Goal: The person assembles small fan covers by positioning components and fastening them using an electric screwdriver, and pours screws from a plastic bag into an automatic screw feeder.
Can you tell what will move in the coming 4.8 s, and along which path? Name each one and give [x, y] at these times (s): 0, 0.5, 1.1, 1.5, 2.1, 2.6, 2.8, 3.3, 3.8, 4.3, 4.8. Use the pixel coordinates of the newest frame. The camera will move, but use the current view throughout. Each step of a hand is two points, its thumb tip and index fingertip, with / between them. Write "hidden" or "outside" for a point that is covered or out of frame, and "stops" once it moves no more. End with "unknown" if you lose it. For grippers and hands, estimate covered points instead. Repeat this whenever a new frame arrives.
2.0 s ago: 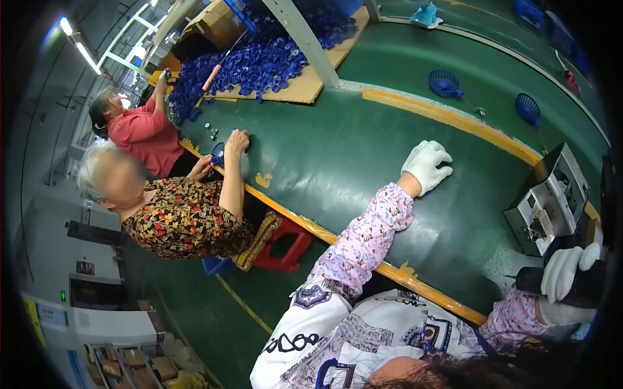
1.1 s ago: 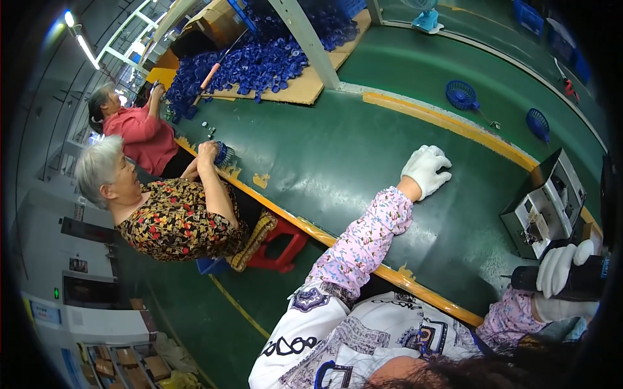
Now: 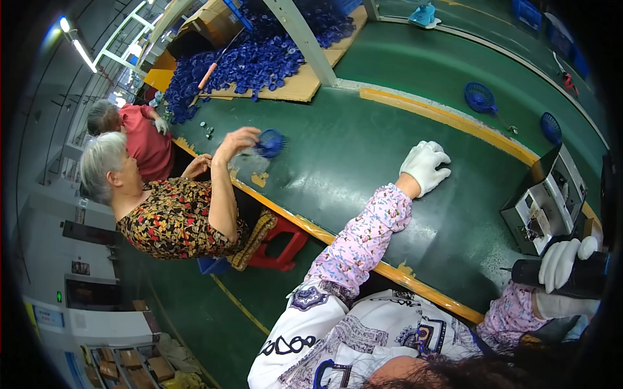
black electric screwdriver: [562, 274] [570, 272] [554, 210] [529, 200] [563, 219] [564, 219] [528, 211] [510, 200] [581, 251] [569, 219] [572, 225]
blue fan cover with wire: [270, 143] [336, 130] [480, 204] [481, 207] [495, 216] [494, 221] [490, 230] [485, 229] [477, 119] [534, 140] [534, 140]
left hand: [446, 172]/[445, 163] [374, 136]/[355, 126] [453, 221]/[460, 218] [452, 223]/[460, 220] [455, 232]/[469, 218] [453, 233]/[453, 218] [456, 237]/[457, 222] [456, 239]/[457, 223] [430, 161]/[430, 135] [435, 175]/[438, 170] [438, 178]/[439, 172]

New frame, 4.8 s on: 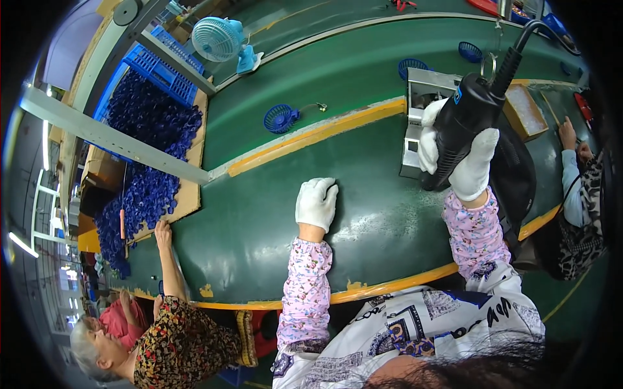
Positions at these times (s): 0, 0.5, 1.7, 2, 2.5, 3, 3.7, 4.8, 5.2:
black electric screwdriver: [460, 123] [466, 126] [469, 132] [488, 132] [497, 132] [490, 132] [495, 141] [410, 131] [387, 138]
blue fan cover with wire: [162, 287] [162, 287] [162, 287] [162, 287] [162, 287] [162, 287] [162, 287] [408, 196] [399, 193]
left hand: [334, 187]/[331, 182] [335, 188]/[332, 182] [342, 193]/[333, 182] [346, 195]/[333, 169] [398, 241]/[400, 199] [362, 183]/[338, 156] [389, 247]/[369, 213] [392, 221]/[382, 214] [390, 223]/[379, 213]

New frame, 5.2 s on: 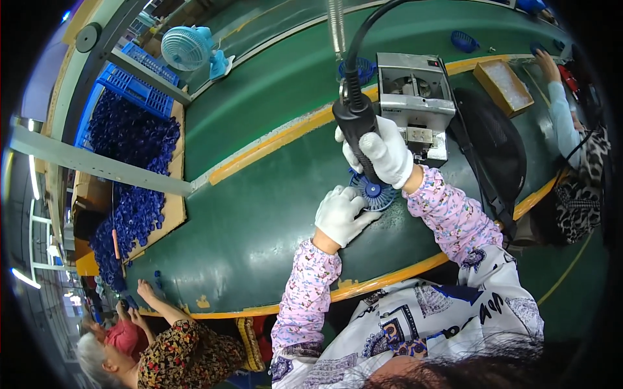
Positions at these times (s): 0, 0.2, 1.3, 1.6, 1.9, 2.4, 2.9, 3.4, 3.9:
black electric screwdriver: [358, 131] [360, 136] [353, 157] [346, 165] [365, 154] [349, 158] [435, 94] [435, 128] [434, 142]
blue fan cover with wire: [374, 191] [377, 192] [366, 205] [368, 209] [371, 202] [377, 202] [240, 123] stops
left hand: [375, 217]/[362, 209] [376, 216]/[362, 209] [379, 213]/[367, 206] [380, 213]/[368, 207] [380, 214]/[368, 206] [380, 215]/[368, 207] [335, 184]/[328, 170] [344, 183]/[336, 170] [349, 183]/[340, 168]
right hand: [368, 138]/[339, 137] [382, 140]/[342, 149] [355, 182]/[330, 160] [355, 182]/[329, 172] [380, 172]/[337, 164] [367, 171]/[333, 172] [466, 94]/[405, 84] [479, 102]/[411, 90] [435, 109]/[418, 89]

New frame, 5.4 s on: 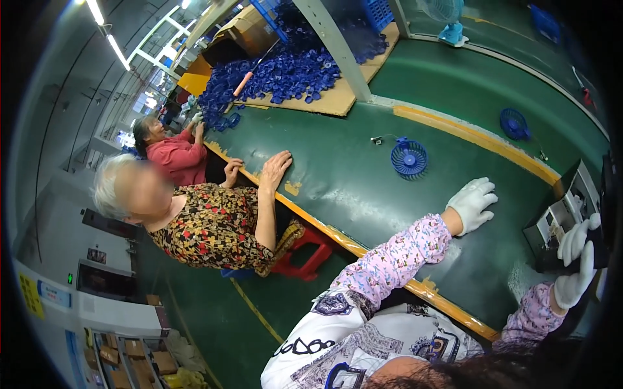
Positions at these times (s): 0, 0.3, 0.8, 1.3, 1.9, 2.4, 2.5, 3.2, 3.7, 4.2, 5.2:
black electric screwdriver: [576, 253] [571, 238] [578, 220] [571, 224] [563, 247] [555, 267] [551, 269] [553, 270] [528, 352] hidden [518, 339]
blue fan cover with wire: [409, 159] [409, 159] [409, 159] [409, 159] [409, 159] [409, 159] [409, 159] [409, 159] [408, 164] [492, 293] [480, 311]
left hand: [488, 217]/[493, 200] [486, 211]/[490, 195] [482, 205]/[486, 189] unknown
right hand: [587, 240]/[587, 215] [583, 222]/[582, 198] [580, 208]/[576, 182] [576, 210]/[572, 189] [569, 232]/[568, 207] [559, 257]/[561, 232] [557, 259]/[559, 235] [558, 260]/[561, 234] [533, 356]/[553, 322] [493, 387]/[517, 386] [499, 328]/[515, 324]

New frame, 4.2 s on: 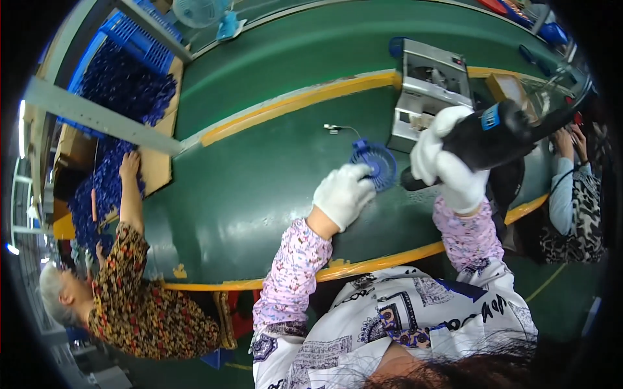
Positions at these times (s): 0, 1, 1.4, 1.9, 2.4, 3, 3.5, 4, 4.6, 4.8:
black electric screwdriver: [482, 139] [406, 136] [458, 91] [398, 150] [403, 139] [467, 110] [460, 147] [466, 149] stops
blue fan cover with wire: [374, 166] [377, 181] [381, 180] [379, 193] [388, 191] [277, 68] stops
left hand: [368, 194]/[367, 187] [371, 206]/[357, 194] [370, 205]/[361, 194] [376, 203]/[367, 190] [377, 205]/[364, 192] [346, 171]/[343, 160] [352, 173]/[348, 164] [357, 173]/[353, 164] stops
right hand: [425, 157]/[436, 122] [375, 149]/[383, 132] [424, 98]/[434, 84] [366, 160]/[371, 142] [372, 159]/[376, 138] [425, 109]/[435, 92] [430, 146]/[432, 125] [443, 142]/[440, 121] [446, 140]/[440, 124] [447, 138]/[441, 122]

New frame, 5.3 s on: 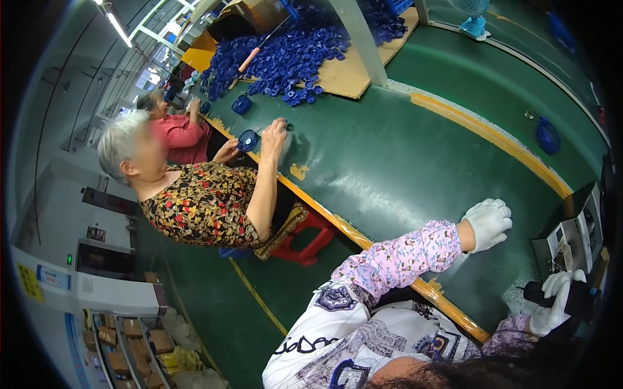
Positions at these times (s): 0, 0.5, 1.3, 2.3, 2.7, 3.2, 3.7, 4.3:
blue fan cover with wire: [248, 141] [248, 141] [248, 141] [248, 141] [248, 141] [248, 141] [248, 141] [505, 222]
left hand: [502, 237]/[503, 229] [501, 238]/[502, 230] [502, 246]/[505, 236] [504, 247]/[508, 237] [500, 245]/[507, 234] [500, 245]/[507, 232] [494, 224]/[499, 211] [488, 217]/[492, 191]

